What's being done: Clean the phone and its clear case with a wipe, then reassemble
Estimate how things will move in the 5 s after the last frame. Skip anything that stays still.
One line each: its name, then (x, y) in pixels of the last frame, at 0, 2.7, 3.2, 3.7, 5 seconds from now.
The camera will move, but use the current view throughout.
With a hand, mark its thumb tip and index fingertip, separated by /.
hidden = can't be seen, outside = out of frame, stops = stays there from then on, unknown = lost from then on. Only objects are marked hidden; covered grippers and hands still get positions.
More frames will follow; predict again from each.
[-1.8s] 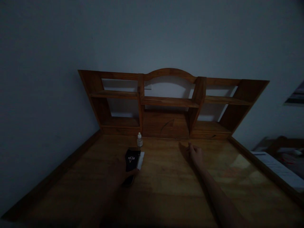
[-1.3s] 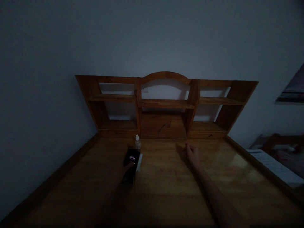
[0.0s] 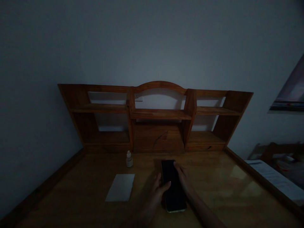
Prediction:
black smartphone: (173, 185) (166, 189) (167, 190) (168, 188) (169, 188)
clear phone case: (173, 186) (166, 190) (167, 191) stops
left hand: (169, 181)/(163, 171) (153, 165)/(156, 172) unknown
right hand: (175, 163)/(171, 165) (166, 170)/(168, 183) (166, 171)/(170, 184) (167, 169)/(169, 180) (167, 168)/(170, 181)

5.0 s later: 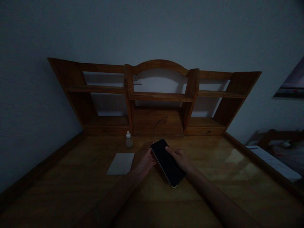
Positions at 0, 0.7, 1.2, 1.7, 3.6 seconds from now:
black smartphone: (168, 162) (168, 172) (167, 173) (166, 169) (182, 158)
clear phone case: (167, 163) (167, 173) (166, 174) hidden (160, 166)
left hand: (154, 145)/(158, 147) (158, 148)/(162, 152) (160, 150)/(162, 152) unknown
right hand: (166, 147)/(168, 159) (166, 150)/(164, 146) (166, 151)/(166, 149) (169, 150)/(171, 146) (180, 141)/(178, 144)

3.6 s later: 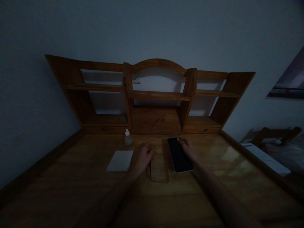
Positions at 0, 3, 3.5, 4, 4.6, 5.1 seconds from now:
black smartphone: (180, 155) (178, 162) stops
white wipe: (120, 161) (121, 160) (136, 155) (134, 151) (132, 147) (131, 146)
left hand: (152, 148)/(153, 143) (121, 159)/(117, 157) (136, 147)/(138, 147) unknown
right hand: (178, 139)/(176, 142) (173, 143)/(176, 139) (174, 143)/(175, 140) (156, 133)/(158, 134) (126, 132)/(127, 132) (129, 130)/(127, 130)

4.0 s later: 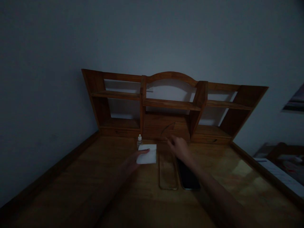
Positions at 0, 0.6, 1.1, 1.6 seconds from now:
white wipe: (146, 156) (144, 151) stops
small clear bottle with white cap: (140, 141) (139, 140) (139, 140) (146, 133)
right hand: (167, 140)/(168, 141) (139, 137)/(139, 137) (141, 135)/(139, 135) (149, 125)/(149, 126)

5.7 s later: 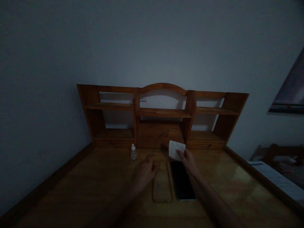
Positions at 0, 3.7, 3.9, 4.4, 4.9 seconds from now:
clear phone case: (162, 181) (150, 167) (148, 166) (153, 169) (154, 170)
white wipe: (177, 151) (152, 166) (149, 175) (153, 169) (155, 169)
right hand: (177, 149)/(176, 150) (160, 176)/(153, 167) (158, 186)/(151, 179) (159, 179)/(152, 164) (160, 177)/(153, 158)

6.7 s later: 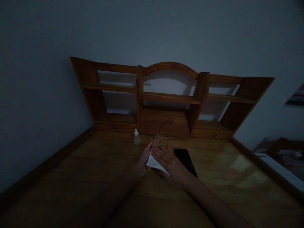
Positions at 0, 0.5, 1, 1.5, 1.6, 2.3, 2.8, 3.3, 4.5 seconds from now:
white wipe: (156, 162) (157, 168) (157, 170) (155, 171) (156, 171) (158, 169) (161, 165) (161, 163) (163, 151)
right hand: (158, 170)/(151, 153) (158, 176)/(148, 160) (158, 179)/(148, 165) (156, 181)/(146, 163) (155, 183)/(146, 164) (156, 183)/(149, 167) (160, 173)/(152, 163) (162, 166)/(154, 159) (169, 159)/(162, 144)

